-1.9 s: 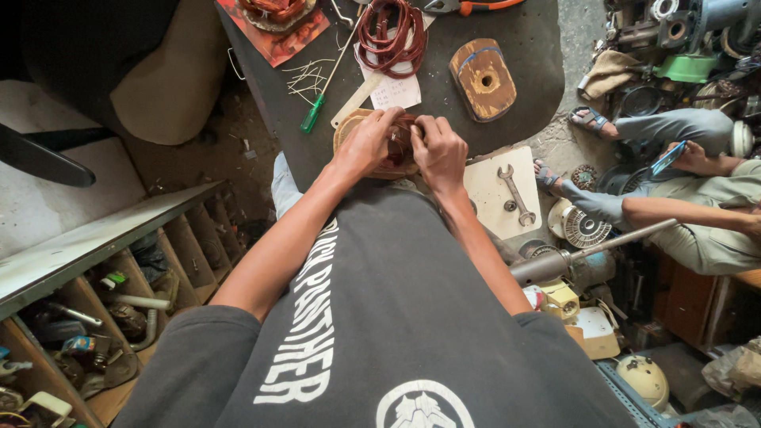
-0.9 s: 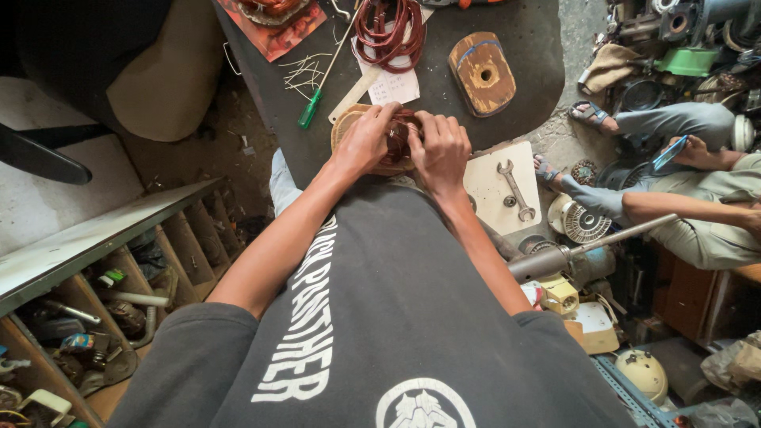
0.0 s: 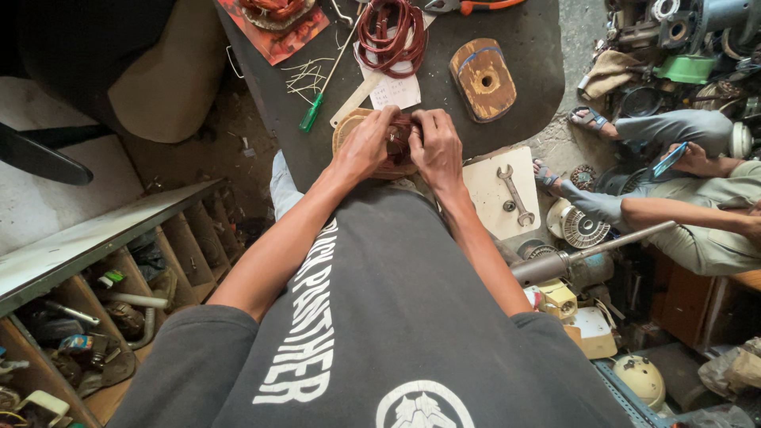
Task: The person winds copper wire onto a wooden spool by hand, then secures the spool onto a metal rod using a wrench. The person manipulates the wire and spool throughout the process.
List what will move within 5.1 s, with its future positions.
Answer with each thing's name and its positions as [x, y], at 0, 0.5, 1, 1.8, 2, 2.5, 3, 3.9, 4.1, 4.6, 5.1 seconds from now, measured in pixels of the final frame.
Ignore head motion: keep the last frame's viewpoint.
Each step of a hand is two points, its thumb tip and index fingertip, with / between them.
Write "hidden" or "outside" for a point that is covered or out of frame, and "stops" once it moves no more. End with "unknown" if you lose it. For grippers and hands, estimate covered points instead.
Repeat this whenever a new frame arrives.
right hand: [414, 127]/[416, 115] [412, 130]/[419, 115] [413, 133]/[424, 123] [413, 131]/[422, 120] [409, 136]/[427, 123] [410, 133]/[426, 124] [415, 138]/[424, 130] [418, 138]/[421, 125] [416, 135]/[419, 120] [415, 138]/[417, 129] [423, 126]/[422, 111]

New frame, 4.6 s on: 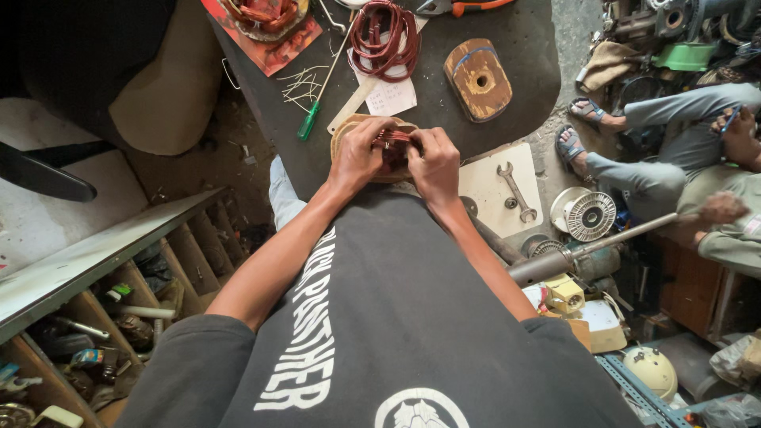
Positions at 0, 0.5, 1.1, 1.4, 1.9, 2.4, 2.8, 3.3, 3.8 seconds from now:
small oval wooden former block: hidden [404, 124] [486, 85] [484, 84] [485, 86] [485, 85] [477, 85] stops
right hand: [411, 145]/[412, 136] [418, 132]/[417, 118] [509, 94]/[513, 82] [473, 106]/[507, 80] [477, 109]/[505, 88] [477, 107]/[508, 84] [394, 149]/[385, 119] [407, 161]/[416, 149] [408, 149]/[408, 141]

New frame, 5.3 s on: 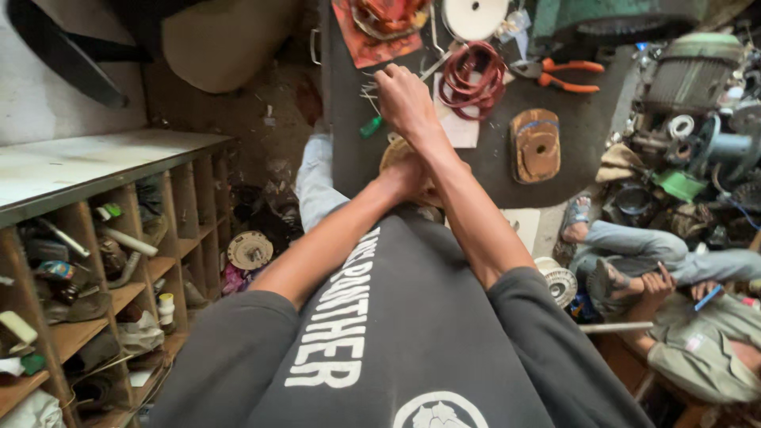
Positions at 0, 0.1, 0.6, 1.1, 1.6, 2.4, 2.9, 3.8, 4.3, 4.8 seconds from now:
short white tie wire: hidden hidden [379, 88] [471, 155] [462, 158] [454, 167] [449, 169] [451, 164] [447, 167] [446, 173]
left hand: [430, 173]/[432, 166] [435, 177]/[441, 165] [435, 183]/[439, 172] [436, 179]/[448, 164] [444, 182]/[457, 161] [447, 166]/[445, 161] [437, 169]/[445, 164] stops
right hand: [385, 92]/[381, 84] [377, 89]/[376, 80] [382, 90]/[385, 86] [478, 146]/[479, 136] [466, 160]/[471, 152] [459, 175]/[464, 162] [455, 175]/[461, 166] [457, 170]/[464, 168] [456, 164]/[450, 175] [456, 170]/[458, 171]

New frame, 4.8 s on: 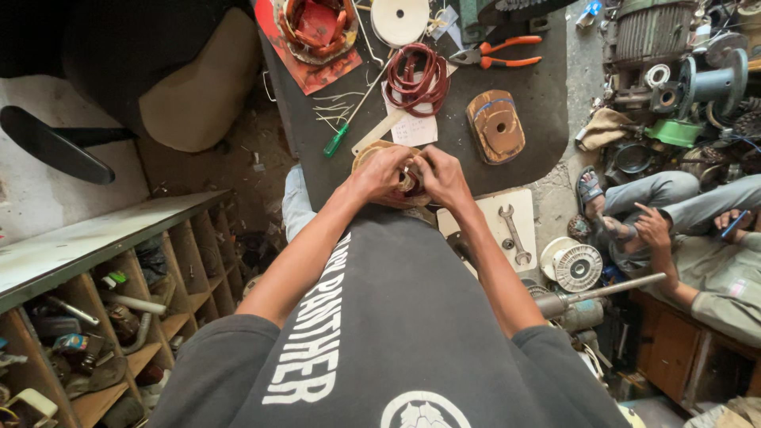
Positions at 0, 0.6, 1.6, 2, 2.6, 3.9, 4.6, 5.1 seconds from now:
left hand: [399, 165]/[408, 159] [403, 173]/[410, 155] [403, 169]/[411, 153] [403, 161]/[404, 159] [402, 162]/[420, 149] [398, 165]/[415, 151] [410, 174]/[417, 152] [411, 177]/[409, 169]
right hand: [419, 161]/[422, 162] [417, 165]/[419, 160] [420, 161]/[421, 156] [420, 162]/[417, 155] [422, 158]/[424, 154] [418, 160]/[421, 154] [418, 167]/[421, 159] [417, 186]/[424, 169]

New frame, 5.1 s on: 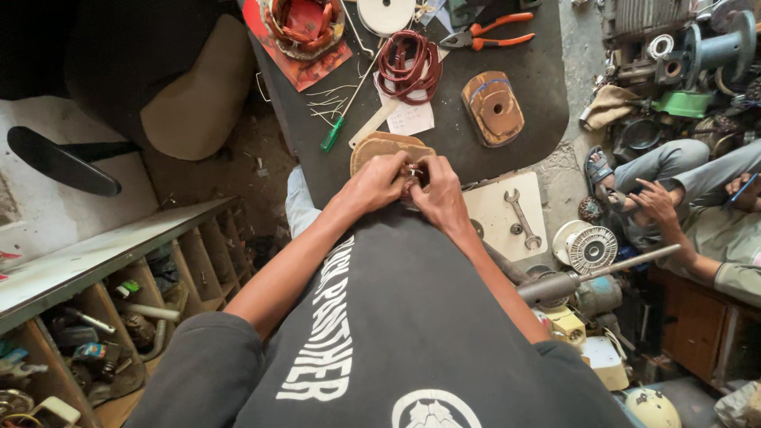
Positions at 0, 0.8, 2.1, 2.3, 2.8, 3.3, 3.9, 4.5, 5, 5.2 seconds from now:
copper wire coil bundle: [410, 182] [412, 212] [416, 207] [419, 207] [418, 208] [410, 207] [401, 191] [403, 184] [409, 173] [408, 171]
worn wooden spool plate with hole: [391, 159] [387, 162] [547, 99] [507, 103] [502, 98] [505, 106] stops
small dark-edged wooden former block: hidden hidden [405, 166] [405, 166] [405, 166] [398, 164] [390, 162] [401, 161] [409, 159] [413, 159]
left hand: [407, 173]/[404, 165] [409, 219]/[414, 210] [411, 215]/[413, 212] [415, 217]/[417, 213] [416, 217]/[420, 211] [406, 219]/[410, 207] [396, 194]/[405, 181] [393, 173]/[397, 131] [395, 167]/[402, 152] [391, 167]/[403, 148]
right hand: [413, 182]/[419, 164] [394, 186]/[397, 142] [520, 128]/[579, 96] [488, 133]/[546, 91] [478, 126]/[535, 87] [405, 169]/[405, 143] [402, 171]/[398, 149] [402, 174]/[401, 150] [417, 171]/[432, 161] [417, 169]/[429, 163]

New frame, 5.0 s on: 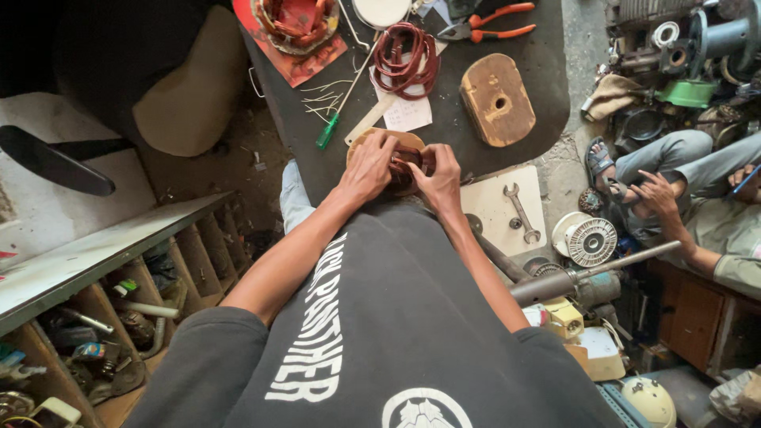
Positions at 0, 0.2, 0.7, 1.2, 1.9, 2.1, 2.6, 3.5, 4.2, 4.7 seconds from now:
copper wire coil bundle: [403, 168] [402, 165] [401, 168] [399, 170] [394, 172] [392, 168] [387, 166] [381, 169] [301, 182] [319, 181]
small dark-edged wooden former block: [403, 154] [406, 153] [405, 156] [406, 152] [407, 152] [406, 145] [499, 104] [501, 99] [499, 101] hidden
smooth tan wooden spool plate: [389, 155] [389, 155] [389, 155] [389, 155] [389, 155] [389, 155] [389, 155] [389, 155] [379, 154] [484, 94]
left hand: [389, 161]/[395, 146] [385, 162]/[397, 142] [384, 164]/[398, 141] [386, 166]/[399, 142] [380, 164]/[396, 149] [370, 160]/[390, 144] [366, 160]/[384, 144] [363, 166]/[379, 150] [284, 191]/[290, 166] [303, 182]/[308, 162]
right hand: [411, 165]/[426, 155] [411, 163]/[423, 156] [407, 163]/[420, 160] [410, 163]/[419, 158] [413, 161]/[409, 146] [425, 153]/[422, 139] [522, 114]/[526, 100] [491, 123]/[525, 99] [395, 196]/[403, 121] [464, 134]/[534, 80]

